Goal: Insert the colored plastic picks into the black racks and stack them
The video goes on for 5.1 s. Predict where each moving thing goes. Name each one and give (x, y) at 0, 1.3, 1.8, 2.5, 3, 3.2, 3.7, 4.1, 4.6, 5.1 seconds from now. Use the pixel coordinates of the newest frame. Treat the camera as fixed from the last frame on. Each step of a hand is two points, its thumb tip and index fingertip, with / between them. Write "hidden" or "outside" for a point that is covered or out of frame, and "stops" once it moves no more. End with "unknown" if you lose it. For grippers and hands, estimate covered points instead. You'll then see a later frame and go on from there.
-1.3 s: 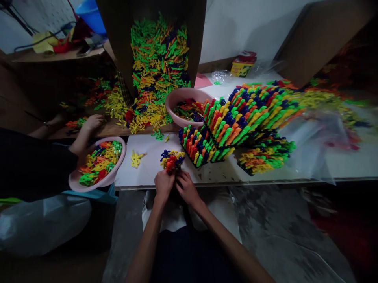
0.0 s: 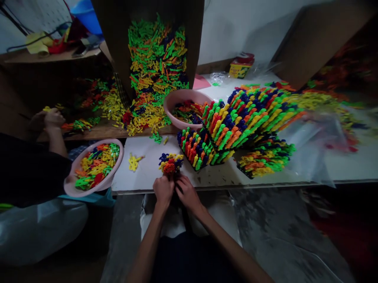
left hand: (170, 175)/(168, 181) (171, 175)/(171, 179) (170, 176)/(171, 181) (171, 173)/(167, 173) (171, 173)/(165, 171) (173, 168)/(171, 162) (172, 167)/(172, 163) (168, 169)/(167, 165) (169, 166)/(170, 163) (164, 165)/(164, 160)
right hand: (177, 186)/(171, 184) (177, 187)/(171, 182) (176, 186)/(171, 182) (179, 165)/(174, 162) (179, 165)/(173, 164) (179, 165)/(173, 163) (177, 165)/(172, 163) (176, 164)/(173, 164) (175, 164)/(171, 162) (178, 165)/(173, 159)

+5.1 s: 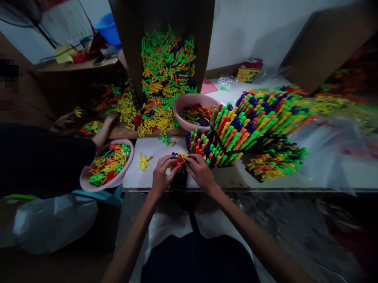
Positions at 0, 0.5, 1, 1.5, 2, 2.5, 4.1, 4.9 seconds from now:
bunch of yellow picks: (144, 162) (145, 163) (144, 160) (142, 153) (188, 179) (183, 166) hidden hidden
bunch of green picks: (165, 139) (165, 139) (165, 139) (165, 139) (165, 139) (165, 139) (161, 134) (200, 183)
left hand: (173, 163)/(174, 158) (152, 144)/(151, 145) (152, 163)/(149, 161) (144, 151)/(141, 153) (187, 190)/(186, 189) (184, 175)/(184, 175) (162, 129)/(160, 134) (184, 187)/(183, 184)
right hand: (187, 163)/(182, 158) (188, 185)/(183, 182) (181, 187)/(177, 187) (184, 187)/(180, 187) (190, 180)/(188, 178) (193, 177)/(196, 166) (197, 183)/(195, 175) (198, 186)/(199, 186)

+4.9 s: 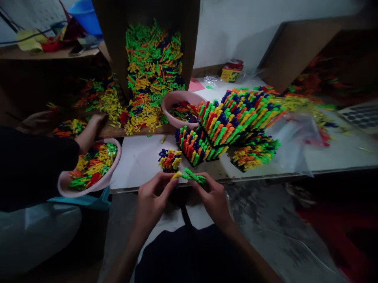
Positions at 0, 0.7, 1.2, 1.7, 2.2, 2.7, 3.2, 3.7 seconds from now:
bunch of green picks: (192, 176) (194, 182) (190, 192) (173, 189) (159, 171) (162, 168) stops
left hand: (176, 181)/(175, 179) (185, 185)/(179, 185) (182, 193)/(175, 196) (168, 200)/(170, 201) (162, 173)/(163, 173) (164, 173)/(164, 173) stops
right hand: (190, 180)/(191, 179) (193, 185)/(190, 182) (189, 198)/(186, 197) (175, 195)/(174, 190) (169, 162)/(166, 159) (170, 160)/(170, 162) (172, 161)/(171, 162) (176, 171)/(173, 163)

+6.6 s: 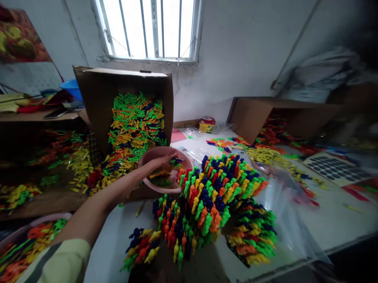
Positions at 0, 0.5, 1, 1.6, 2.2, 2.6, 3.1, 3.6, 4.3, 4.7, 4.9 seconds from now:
black rack partly filled with picks: (142, 266) (141, 266) (138, 278) (138, 274) (143, 273) (145, 272) (146, 270) (145, 264) (143, 267) stops
handful of mixed-color picks: hidden (155, 140) (109, 228) (106, 239) (101, 245) stops
bunch of dark blue picks: hidden hidden hidden (76, 237) outside (135, 267) (137, 260) (135, 259) (135, 261) (135, 255) (136, 255)

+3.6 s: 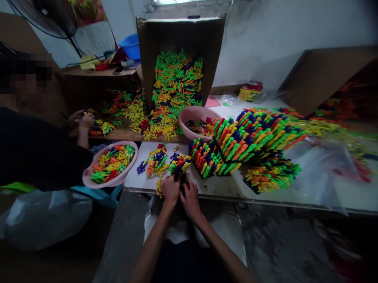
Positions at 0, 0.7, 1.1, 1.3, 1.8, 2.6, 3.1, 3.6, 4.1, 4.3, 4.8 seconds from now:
left hand: (180, 175)/(177, 178) (178, 176)/(175, 178) (178, 176)/(175, 176) (178, 175)/(176, 176) (180, 175)/(178, 174) (176, 173)/(174, 174) (177, 174)/(175, 176) (178, 175)/(174, 175) (178, 175)/(175, 177) (178, 175)/(175, 178) (152, 188)/(160, 179)
right hand: (181, 190)/(179, 184) (181, 190)/(178, 182) (181, 189)/(177, 181) (181, 189)/(176, 180) (180, 191)/(178, 177) (182, 187)/(178, 177) (181, 188)/(178, 177) (187, 163)/(185, 158) (187, 164)/(187, 162) (185, 163)/(186, 163) unknown

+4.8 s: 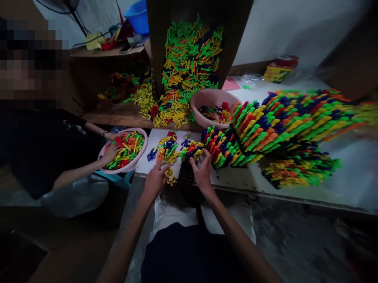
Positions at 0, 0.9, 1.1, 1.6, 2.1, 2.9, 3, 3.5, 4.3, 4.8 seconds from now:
small bunch of yellow picks: (169, 176) (198, 161) (198, 161) (198, 160) (197, 162) (204, 158) stops
bunch of green and yellow picks: hidden (177, 154) (177, 154) (177, 154) (177, 154) (180, 147) (180, 148) (176, 155) (184, 166) (186, 159)
left hand: (164, 174)/(171, 166) (194, 168)/(192, 168) (194, 167)/(194, 168) (194, 168)/(193, 168) (186, 172)/(190, 172) (177, 152)/(175, 152) (177, 151)/(176, 151) (178, 162)/(175, 159) (184, 171)/(183, 166) (187, 167)/(185, 166)

